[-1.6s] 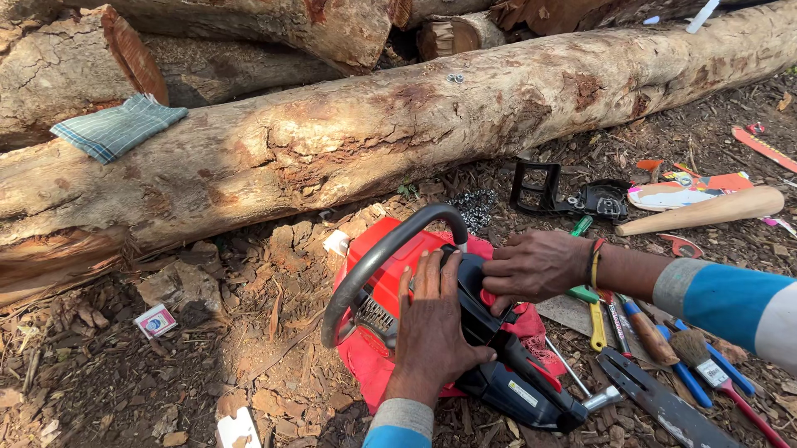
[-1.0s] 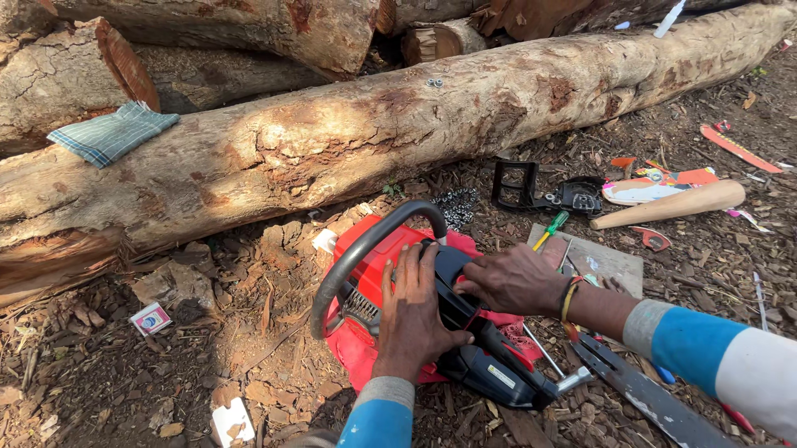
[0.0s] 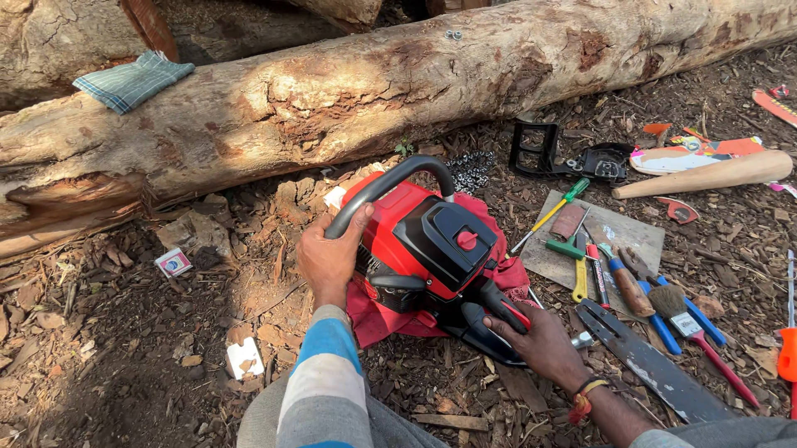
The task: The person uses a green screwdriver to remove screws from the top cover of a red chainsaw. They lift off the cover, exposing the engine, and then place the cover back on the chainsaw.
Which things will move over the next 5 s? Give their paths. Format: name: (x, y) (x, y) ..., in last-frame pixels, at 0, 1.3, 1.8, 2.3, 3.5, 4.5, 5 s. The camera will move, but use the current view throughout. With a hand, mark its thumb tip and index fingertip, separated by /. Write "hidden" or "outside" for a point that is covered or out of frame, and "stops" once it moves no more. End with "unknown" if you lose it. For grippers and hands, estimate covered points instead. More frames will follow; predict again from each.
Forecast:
red and black chainsaw: (426, 253) (437, 255) (436, 247) (436, 247) (434, 248) (451, 240) (451, 243)
green T-handle screwdriver: (564, 249) (564, 249) (564, 249) (564, 249) (588, 233) (585, 213) (622, 207)
left hand: (371, 210)/(347, 230) (388, 198)/(387, 197) (573, 248)/(569, 218) (539, 220)/(590, 238) (390, 199)/(390, 204) (394, 198)/(395, 217) (405, 196)/(403, 210)
right hand: (489, 323)/(510, 327) (562, 277)/(572, 296) (598, 253)/(545, 259) (591, 256)/(585, 269) (574, 240)/(577, 243) (559, 216)/(574, 220) (599, 203)/(594, 201)

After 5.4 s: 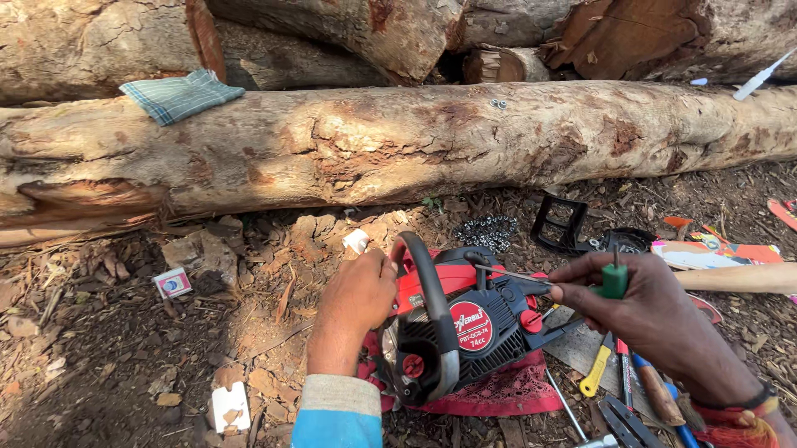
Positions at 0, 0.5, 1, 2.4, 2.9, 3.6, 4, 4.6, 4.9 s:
green T-handle screwdriver: (613, 280) (423, 243) (411, 245) (420, 280) (423, 281) (366, 343) (358, 299) (429, 268) (435, 249)
left hand: (391, 264)/(386, 269) (408, 316)/(414, 303) (413, 315)/(413, 306) (418, 356)/(394, 308) (420, 356)/(399, 314) (414, 355)/(394, 305) (424, 344)/(416, 303) (428, 300)/(428, 293) (433, 303)/(426, 299)
right hand: (550, 291)/(549, 292) (424, 277)/(442, 282) (401, 260)/(432, 253) (405, 285)/(432, 282) (412, 295)/(437, 282) (392, 359)/(373, 342) (361, 321)/(360, 299) (437, 325)/(443, 207) (422, 283)/(447, 239)

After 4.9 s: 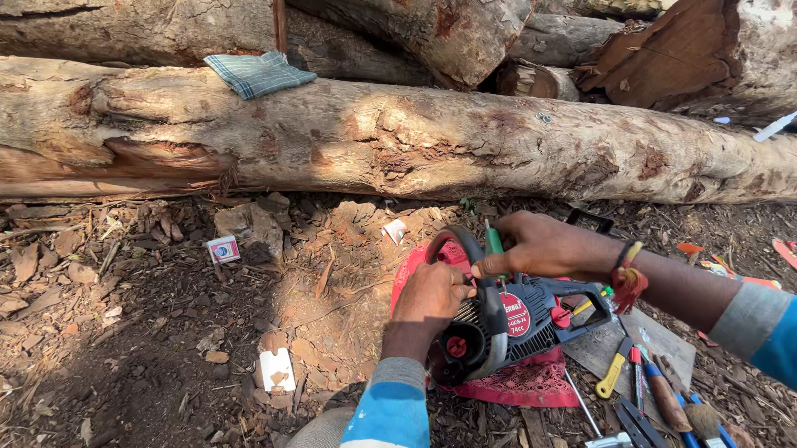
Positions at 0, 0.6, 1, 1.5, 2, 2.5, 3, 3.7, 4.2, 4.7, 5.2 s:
green T-handle screwdriver: (494, 241) (459, 276) (484, 257) (484, 277) (469, 287) (479, 267) (476, 271) (481, 258) (480, 261) (471, 257) (461, 253)
left hand: (472, 293)/(465, 289) (468, 299)/(466, 284) (467, 297)/(465, 288) (470, 294)/(468, 279) (475, 285)/(469, 276) (483, 286)/(486, 273) (488, 282)/(491, 262) (484, 280)/(471, 268) (473, 276)/(481, 262) (455, 261)/(446, 257) (484, 269)/(476, 265)
right hand: (475, 272)/(492, 236) (508, 283)/(477, 263) (489, 233)/(512, 233) (499, 274)/(449, 271) (485, 286)/(454, 278) (465, 283)/(468, 269) (524, 276)/(457, 261) (518, 298)/(499, 295) (507, 242)/(509, 235) (486, 290)/(437, 262) (515, 241)/(516, 249)

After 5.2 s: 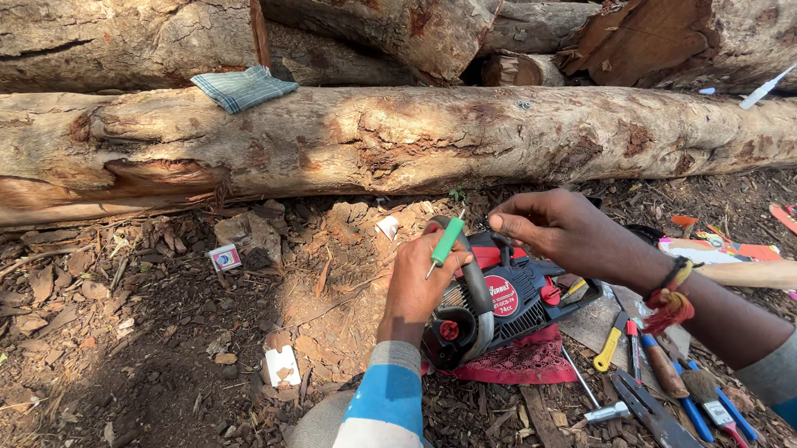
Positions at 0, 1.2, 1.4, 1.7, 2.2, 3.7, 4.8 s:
red and black chainsaw: (488, 299) (488, 304) (490, 308) (488, 298) (483, 315) (488, 301) (490, 297)
green T-handle screwdriver: (446, 241) (462, 235) (464, 240) (477, 247) (477, 240) hidden hidden
left hand: (469, 255)/(461, 252) (466, 264)/(467, 252) (465, 268)/(457, 256) (467, 265)/(468, 254) (464, 265)/(459, 255) (462, 272)/(452, 261) (479, 270)/(473, 245)
right hand: (493, 225)/(498, 233) (477, 277)/(440, 273) (479, 292)/(482, 277) (496, 236)/(487, 232) (463, 283)/(448, 264) (442, 236)/(453, 232) (480, 264)/(466, 250)

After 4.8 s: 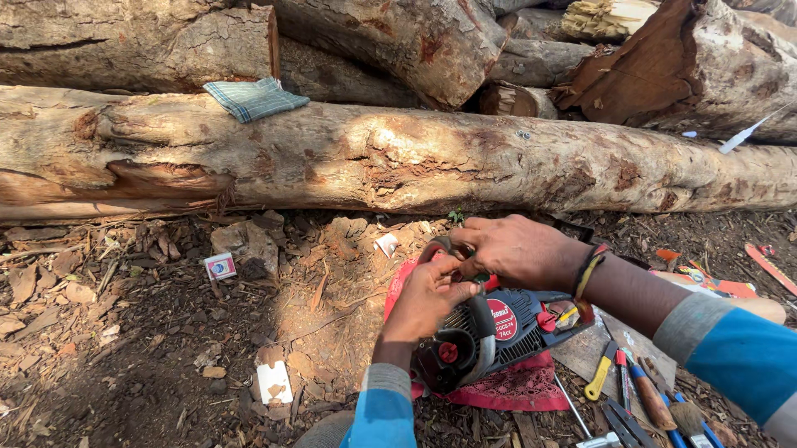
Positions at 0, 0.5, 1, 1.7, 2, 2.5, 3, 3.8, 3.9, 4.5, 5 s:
red and black chainsaw: (488, 321) (489, 321) (488, 321) (488, 323) (480, 329) (473, 327) (472, 330) (471, 329) (469, 329) (467, 331) (497, 331)
green T-handle screwdriver: hidden (468, 267) (459, 266) (460, 262) (469, 259) (474, 260) (474, 260) (473, 256) (470, 257) (467, 268) (568, 262)
left hand: (479, 293)/(473, 268) (473, 285)/(463, 278) (477, 282)/(464, 274) (484, 278)/(449, 277) (472, 269)/(451, 273) (453, 282)/(451, 274) (456, 295)/(452, 284) (434, 314)/(438, 304) (431, 317)/(435, 307) (426, 316)/(431, 310) (505, 328)/(500, 314)
right hand: (482, 288)/(469, 274) (489, 272)/(481, 256) (470, 258)/(473, 219) (527, 259)/(526, 224) (460, 288)/(463, 277) (460, 282)/(463, 268) (453, 285)/(455, 279) (448, 285)/(453, 285) (448, 286)/(453, 286) (450, 285)/(453, 273) (525, 295)/(532, 284)

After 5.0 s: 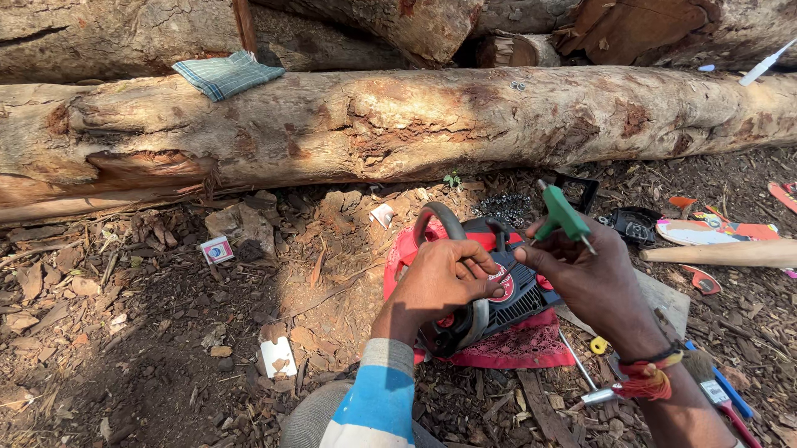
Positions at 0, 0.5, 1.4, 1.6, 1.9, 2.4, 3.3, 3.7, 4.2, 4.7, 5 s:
red and black chainsaw: (492, 292) (493, 283) (500, 272) (500, 272) (494, 273) (489, 275) (483, 281) (488, 277) (470, 275) (485, 288) (488, 289)
green T-handle screwdriver: (563, 215) (618, 247) (641, 296) (593, 313) (555, 301) (527, 265) (550, 280) (540, 305) (516, 317) (498, 291) (490, 276)
left hand: (500, 288)/(495, 275) (494, 279)/(489, 263) (468, 268)/(454, 218) (468, 253)/(455, 220) (472, 251)/(461, 218) (475, 236)/(468, 215) (474, 226)/(474, 213) (471, 231)/(473, 217) (462, 233)/(466, 219) (430, 258)/(435, 236) (483, 314)/(477, 286)
right hand: (519, 254)/(526, 242) (580, 267)/(573, 260) (634, 283)/(616, 294) (597, 320)/(582, 321) (543, 314)/(539, 314) (515, 276)/(532, 299) (532, 296)/(528, 298) (533, 319)/(530, 307) (505, 318)/(495, 298) (513, 285)/(490, 237) (488, 316)/(512, 290)

